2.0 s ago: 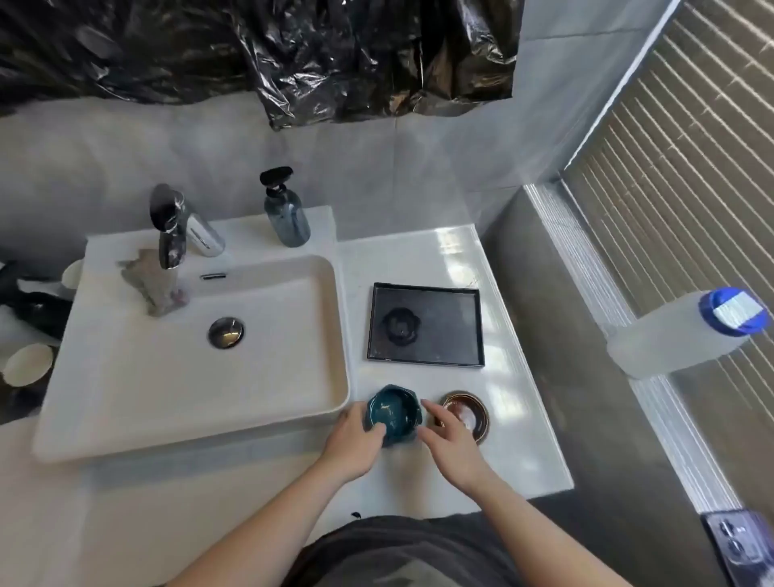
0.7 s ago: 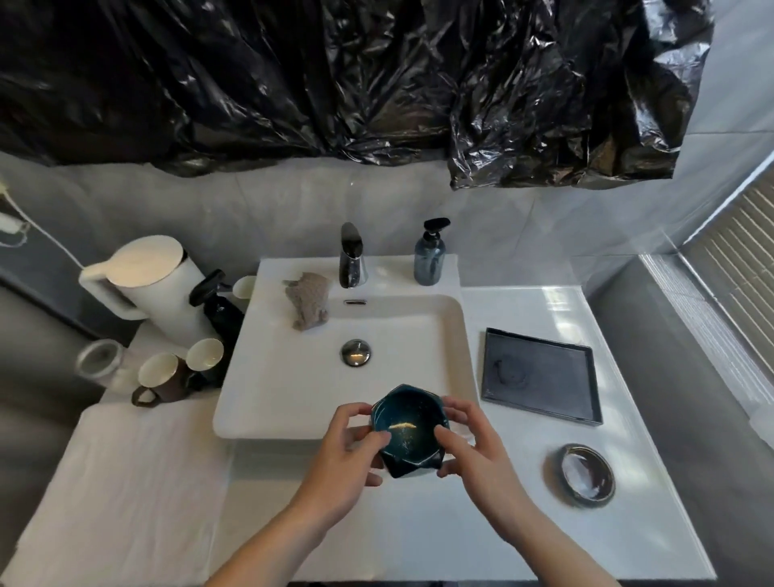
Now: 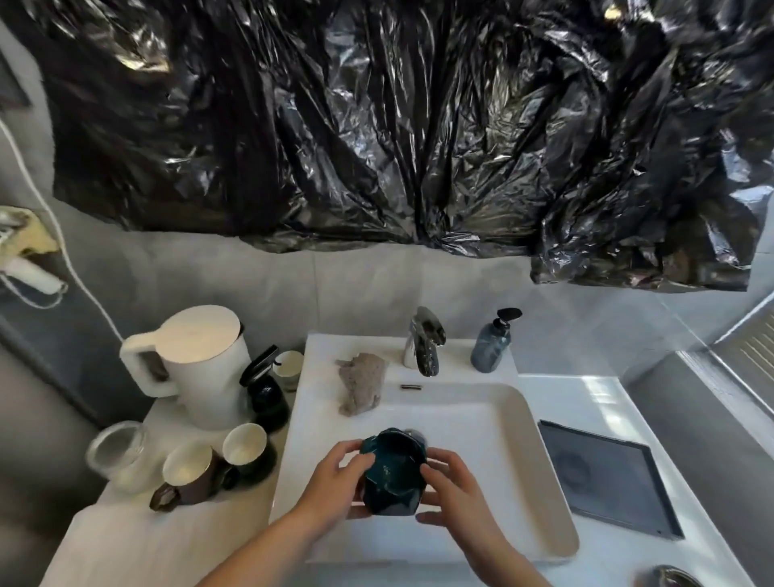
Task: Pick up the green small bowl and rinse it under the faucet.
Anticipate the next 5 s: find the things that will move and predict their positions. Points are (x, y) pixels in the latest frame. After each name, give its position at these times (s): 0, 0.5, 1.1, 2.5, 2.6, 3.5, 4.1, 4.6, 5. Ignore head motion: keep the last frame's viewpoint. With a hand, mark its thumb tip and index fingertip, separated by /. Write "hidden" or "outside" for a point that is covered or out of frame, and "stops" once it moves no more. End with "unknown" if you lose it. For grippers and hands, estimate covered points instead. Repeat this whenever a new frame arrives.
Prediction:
small green faceted bowl: (393, 471) (412, 425) (417, 435) (421, 411) (422, 412) (419, 427) stops
left hand: (370, 453)/(372, 446) (393, 406)/(397, 403) (398, 415)/(403, 424) (401, 388)/(407, 395) (401, 389)/(407, 396) (399, 405)/(406, 411) (396, 416)/(392, 429) (395, 415)/(394, 429) (393, 421)/(394, 436)
right hand: (420, 469)/(418, 459) (437, 418)/(431, 414) (443, 433)/(440, 424) (441, 328)/(438, 323) (442, 326)/(439, 322) (444, 414)/(434, 425) (445, 423)/(444, 443) (445, 420)/(439, 434) (447, 420)/(442, 432)

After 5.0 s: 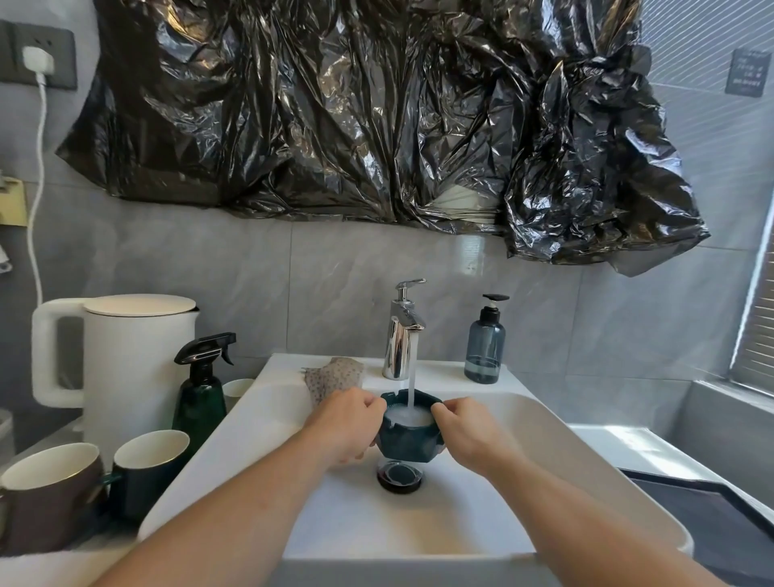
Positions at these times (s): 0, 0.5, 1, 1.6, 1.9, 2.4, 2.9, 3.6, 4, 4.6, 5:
left hand: (372, 406)/(374, 432) (372, 401)/(374, 432) (372, 403)/(371, 434) (380, 396)/(383, 425) (382, 392)/(386, 407) (381, 388)/(384, 397) (377, 387)/(376, 399) (363, 393)/(367, 413) (371, 396)/(373, 414) (389, 393)/(387, 411) (386, 392)/(386, 412)
right hand: (444, 406)/(440, 435) (439, 406)/(432, 438) (439, 407)/(437, 435) (444, 400)/(441, 423) (442, 394)/(434, 413) (430, 391)/(412, 391) (431, 395)/(421, 416) (424, 392)/(417, 417) (432, 398)/(422, 426) (443, 405)/(449, 433) (445, 404)/(450, 431)

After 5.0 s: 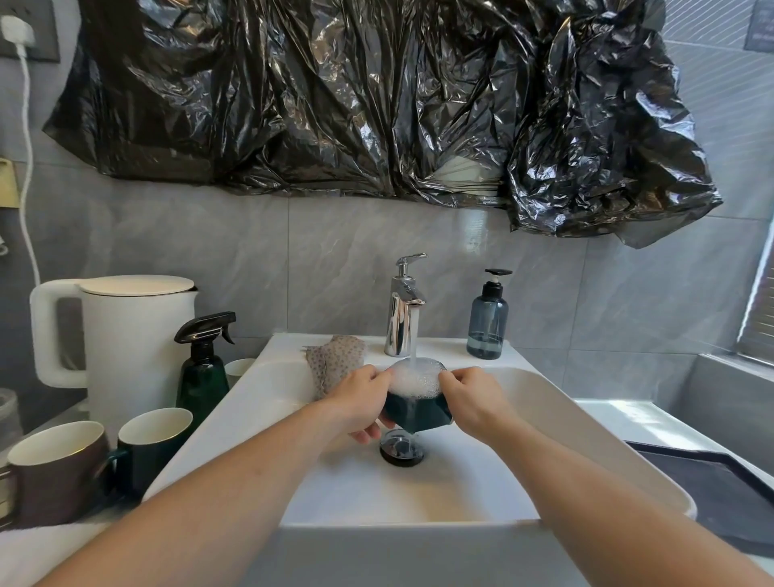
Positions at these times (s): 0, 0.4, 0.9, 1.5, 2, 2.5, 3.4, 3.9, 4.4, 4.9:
small green faceted bowl: (416, 396) (414, 391) (415, 381) (417, 382) (414, 389) (416, 392) (407, 386) stops
left hand: (388, 368)/(388, 388) (388, 365)/(387, 377) (390, 357)/(390, 358) (398, 360)/(397, 352) (391, 363)/(392, 362) (410, 355)/(387, 372) (421, 416)/(386, 372) (420, 417)/(379, 375) (413, 419)/(377, 378) (409, 420)/(380, 370)
right hand: (446, 378)/(452, 404) (447, 378)/(448, 400) (440, 366)/(431, 382) (442, 370)/(430, 367) (443, 373)/(432, 389) (436, 367)/(436, 397) (431, 364)/(423, 393) (427, 360)/(418, 382) (423, 365)/(417, 387) (424, 369)/(413, 391)

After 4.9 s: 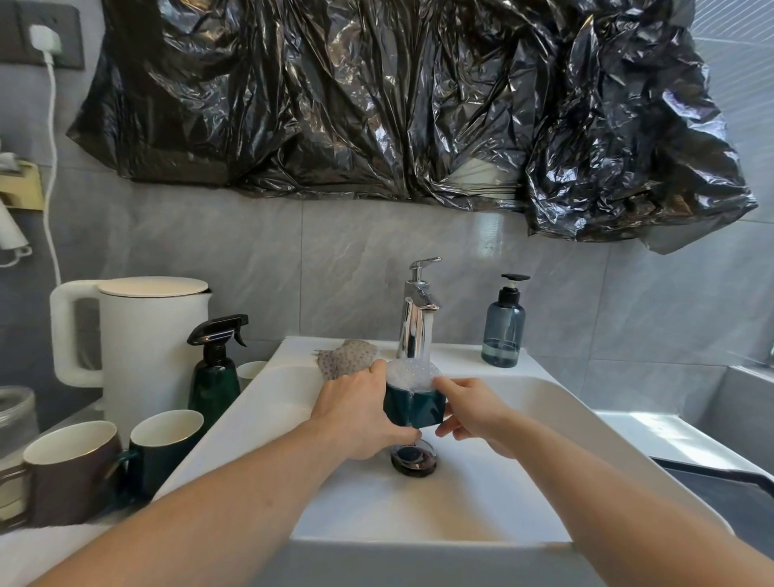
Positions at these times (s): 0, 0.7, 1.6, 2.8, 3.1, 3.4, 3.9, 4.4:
small green faceted bowl: (415, 396) (421, 401) (424, 394) (422, 395) (422, 395) (418, 399) (414, 398) (430, 390)
left hand: (422, 429)/(392, 376) (425, 417)/(402, 361) (398, 383)/(390, 385) (394, 388)/(389, 397) (395, 383)/(391, 396) (401, 389)/(398, 391) (391, 385)/(398, 368) (418, 381)/(411, 359)
right hand: (438, 376)/(426, 398) (448, 384)/(438, 402) (448, 376)/(433, 386) (448, 376)/(421, 356) (448, 375)/(424, 355) (444, 378)/(429, 355) (436, 391)/(430, 377) (461, 392)/(448, 376)

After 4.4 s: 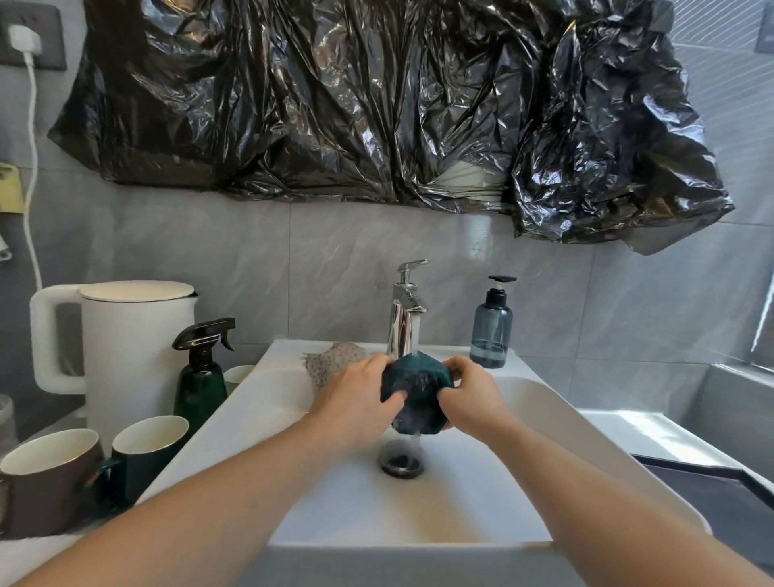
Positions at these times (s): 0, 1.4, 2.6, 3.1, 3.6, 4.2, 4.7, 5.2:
small green faceted bowl: (417, 392) (418, 410) (414, 406) (416, 391) (419, 383) (425, 391) (415, 399) (410, 392)
left hand: (404, 384)/(398, 362) (395, 377)/(404, 379) (387, 374)/(395, 369) (386, 375)/(392, 363) (388, 389)/(393, 363) (400, 385)/(403, 370) (388, 377)/(397, 368) (378, 372)/(391, 363)
right hand: (448, 394)/(435, 378) (440, 391)/(423, 380) (423, 392)/(418, 385) (435, 387)/(428, 380) (439, 378)/(436, 369) (445, 382)/(437, 372) (434, 389)/(420, 381) (421, 385)/(417, 367)

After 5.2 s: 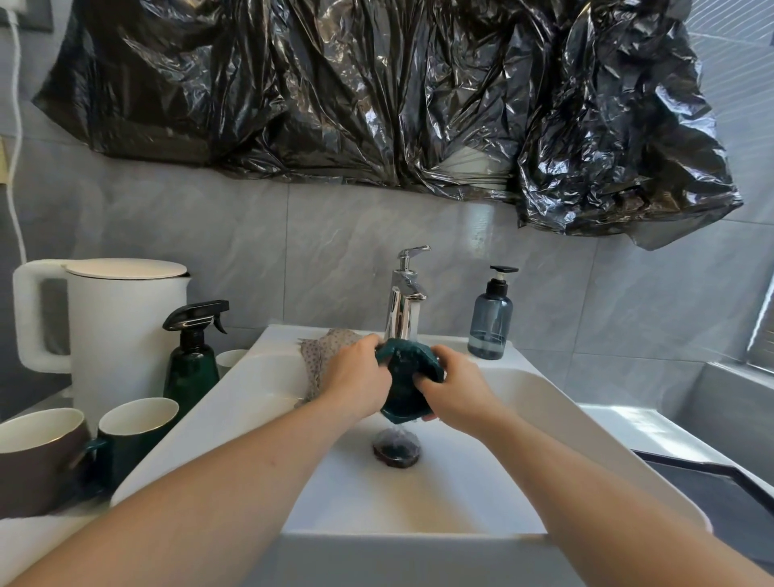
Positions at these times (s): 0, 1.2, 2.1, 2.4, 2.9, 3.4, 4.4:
left hand: (376, 359)/(388, 351) (379, 352)/(384, 358) (388, 363)/(395, 373) (387, 364)/(393, 373) (385, 367)/(391, 377) (383, 370)/(391, 378) (393, 381)/(405, 377)
right hand: (419, 374)/(415, 355) (431, 358)/(416, 372) (440, 364)/(434, 398) (440, 369)/(435, 400) (438, 374)/(432, 405) (438, 372)/(432, 404) (444, 380)/(437, 393)

